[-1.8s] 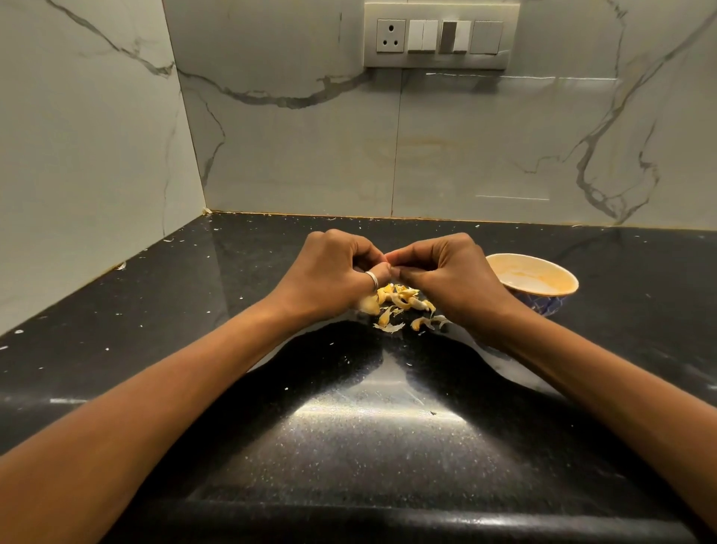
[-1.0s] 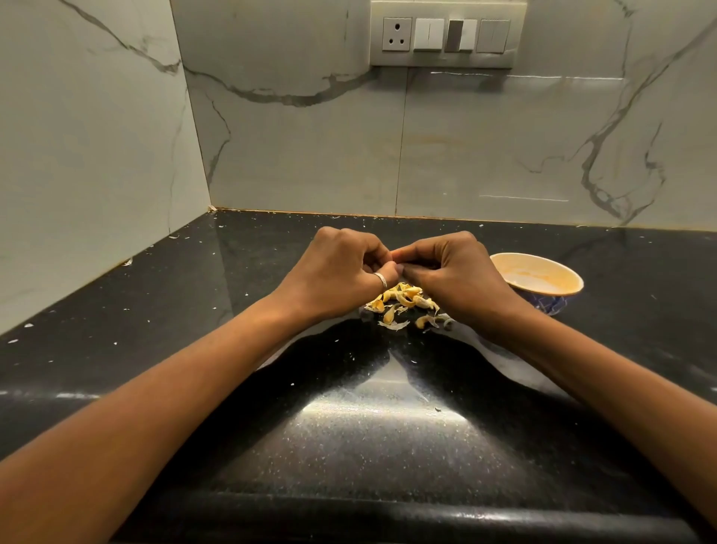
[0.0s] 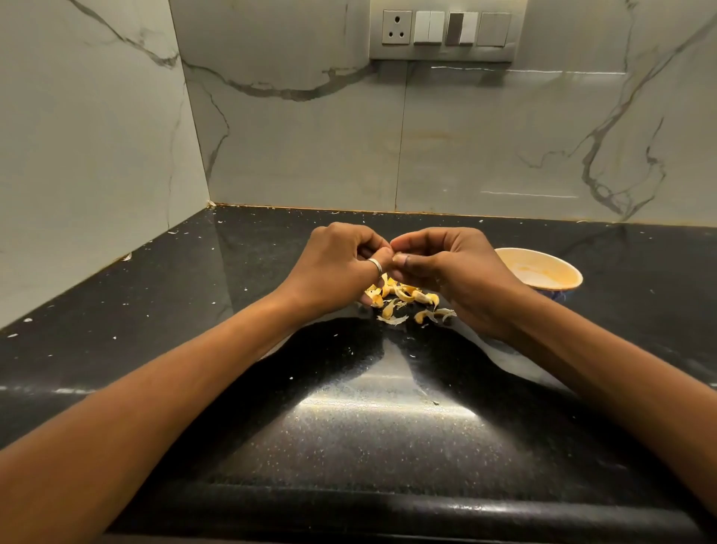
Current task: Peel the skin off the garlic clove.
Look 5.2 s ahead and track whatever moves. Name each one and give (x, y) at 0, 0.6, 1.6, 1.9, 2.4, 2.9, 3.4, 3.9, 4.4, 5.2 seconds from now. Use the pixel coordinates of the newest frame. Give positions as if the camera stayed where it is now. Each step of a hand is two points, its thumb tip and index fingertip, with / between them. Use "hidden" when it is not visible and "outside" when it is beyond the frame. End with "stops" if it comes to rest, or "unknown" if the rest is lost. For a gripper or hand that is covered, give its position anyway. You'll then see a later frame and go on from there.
small garlic clove: (393, 255) (399, 244) (397, 241) (399, 245) (400, 245) (399, 245) (400, 248) (403, 242) (392, 236) (385, 230)
left hand: (388, 250)/(387, 256) (396, 254)/(395, 251) (392, 250)/(393, 232) (397, 256)/(400, 233) (392, 257)/(398, 237) (392, 256)/(399, 236) (390, 262)/(400, 243) (392, 259)/(403, 239) (385, 247)/(400, 235) (379, 238)/(394, 227)
right hand: (403, 265)/(392, 251) (411, 253)/(404, 241) (405, 243)/(397, 246) (407, 244)/(400, 247) (406, 247)/(398, 251) (406, 247)/(397, 249) (405, 246)/(396, 249) (409, 240)/(402, 246) (408, 239)/(399, 251) (402, 261)/(402, 256)

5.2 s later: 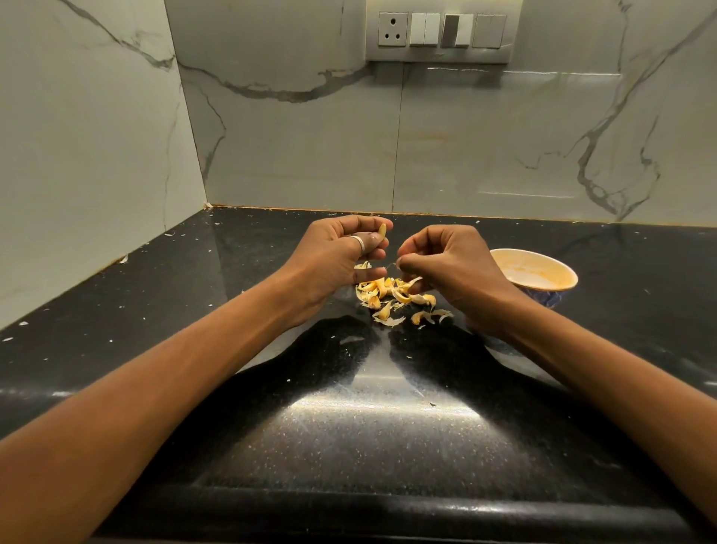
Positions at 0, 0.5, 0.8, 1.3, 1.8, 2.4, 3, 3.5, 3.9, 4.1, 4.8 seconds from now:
small garlic clove: (382, 231) (389, 246) (390, 248) (394, 245) (390, 249) (391, 248) (396, 241) (397, 242) stops
left hand: (376, 239)/(390, 228) (386, 250)/(388, 243) (394, 247)/(390, 246) (390, 246)/(389, 248) (386, 248)/(389, 249) (384, 247)/(389, 250) (385, 242)/(392, 245) (389, 245)/(390, 244) (390, 245)/(387, 249) (384, 242)/(388, 243) (372, 241)/(381, 237)
right hand: (398, 262)/(399, 258) (395, 247)/(393, 246) (397, 246)/(396, 252) (400, 244)/(396, 251) (398, 247)/(396, 249) (400, 247)/(396, 248) (409, 238)/(396, 237) (402, 242)/(397, 246) (398, 251)/(392, 256) (402, 248)/(392, 250) (406, 243)/(396, 246)

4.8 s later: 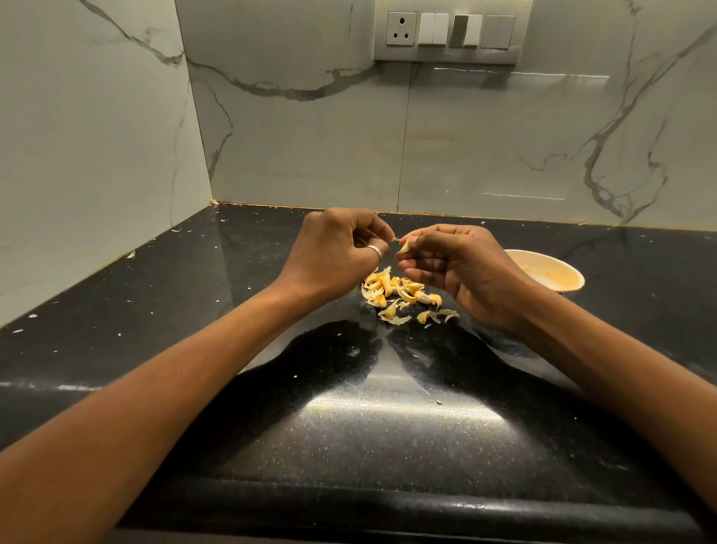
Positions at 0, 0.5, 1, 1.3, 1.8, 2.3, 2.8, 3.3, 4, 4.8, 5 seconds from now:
left hand: (379, 240)/(388, 235) (398, 245)/(398, 241) (394, 246)/(402, 235) (380, 227)/(384, 234) (396, 249)/(396, 247) (395, 249)/(397, 253) (397, 251)/(397, 255) (393, 252)/(396, 258) (395, 252)/(395, 257) (391, 249)/(391, 261) (384, 247)/(390, 258)
right hand: (413, 242)/(403, 245) (414, 240)/(405, 239) (409, 247)/(404, 245) (411, 245)/(404, 243) (410, 246)/(399, 243) (407, 248)/(399, 246) stops

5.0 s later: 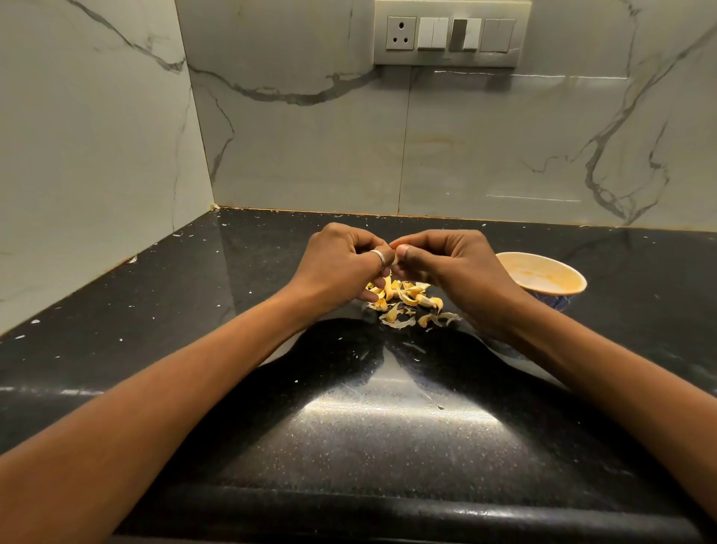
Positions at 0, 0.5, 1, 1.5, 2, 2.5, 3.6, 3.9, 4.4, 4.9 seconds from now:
left hand: (385, 250)/(391, 261) (382, 246)/(391, 257) (377, 245)/(385, 243) (388, 241)/(377, 260) (370, 241)/(385, 241) (394, 246)/(395, 252) (396, 252)/(390, 260) (378, 245)/(389, 246) (389, 250)/(393, 251) (390, 254)/(392, 256)
right hand: (404, 254)/(393, 250) (409, 252)/(395, 249) (417, 251)/(399, 248) (418, 251)/(401, 246) (419, 250)/(400, 247) (419, 252)/(402, 246) (403, 264)/(393, 253) (403, 261)/(396, 244) (402, 260)/(401, 241) (396, 264)/(396, 243)

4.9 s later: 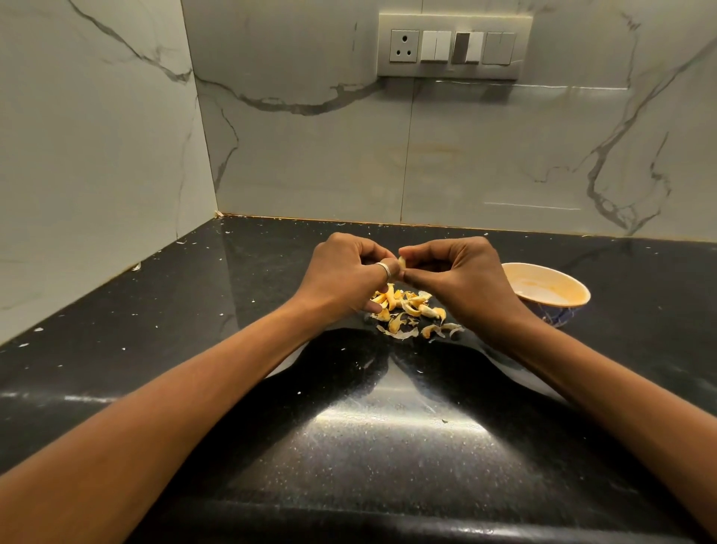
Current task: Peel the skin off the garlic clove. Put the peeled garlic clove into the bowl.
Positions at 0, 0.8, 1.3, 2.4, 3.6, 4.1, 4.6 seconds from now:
small garlic clove: (401, 264) (402, 260) (403, 254) (398, 264) (482, 229) hidden hidden
blue patterned bowl: (543, 294) (543, 294) (543, 294) (543, 294) (543, 294) (539, 300) (484, 290)
left hand: (393, 264)/(396, 266) (393, 261)/(396, 267) (383, 249)/(389, 264) (384, 259)/(394, 268) (354, 258)/(354, 260) (352, 262)/(363, 264) (371, 267)/(374, 273)
right hand: (399, 274)/(400, 253) (407, 274)/(400, 256) (413, 269)/(404, 254) (407, 274)/(397, 257) (486, 228)/(471, 222) (518, 285)/(495, 284) (463, 273)/(446, 270)

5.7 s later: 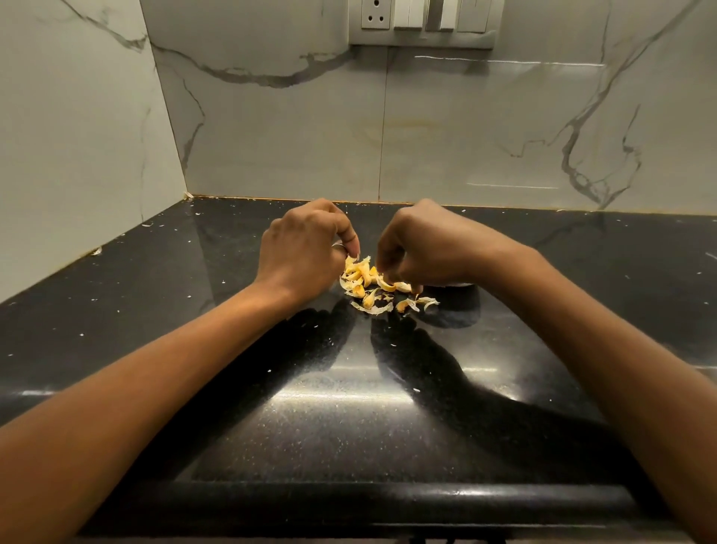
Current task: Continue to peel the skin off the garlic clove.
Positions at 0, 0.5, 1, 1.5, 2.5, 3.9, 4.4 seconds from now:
small garlic clove: hidden (382, 287) (384, 263) (382, 242) (366, 234) (362, 243) (361, 242)
left hand: (340, 245)/(356, 252) (368, 238)/(360, 239) (338, 245)/(350, 247) (375, 248)/(373, 243) (360, 230)/(363, 231) (356, 239)/(361, 252) (353, 235)/(361, 250)
right hand: (389, 270)/(381, 270) (385, 278)/(375, 279) (387, 259)/(377, 255) (385, 245)/(377, 230) (372, 233)/(365, 225) (370, 253)/(363, 250) (375, 255)/(365, 250)

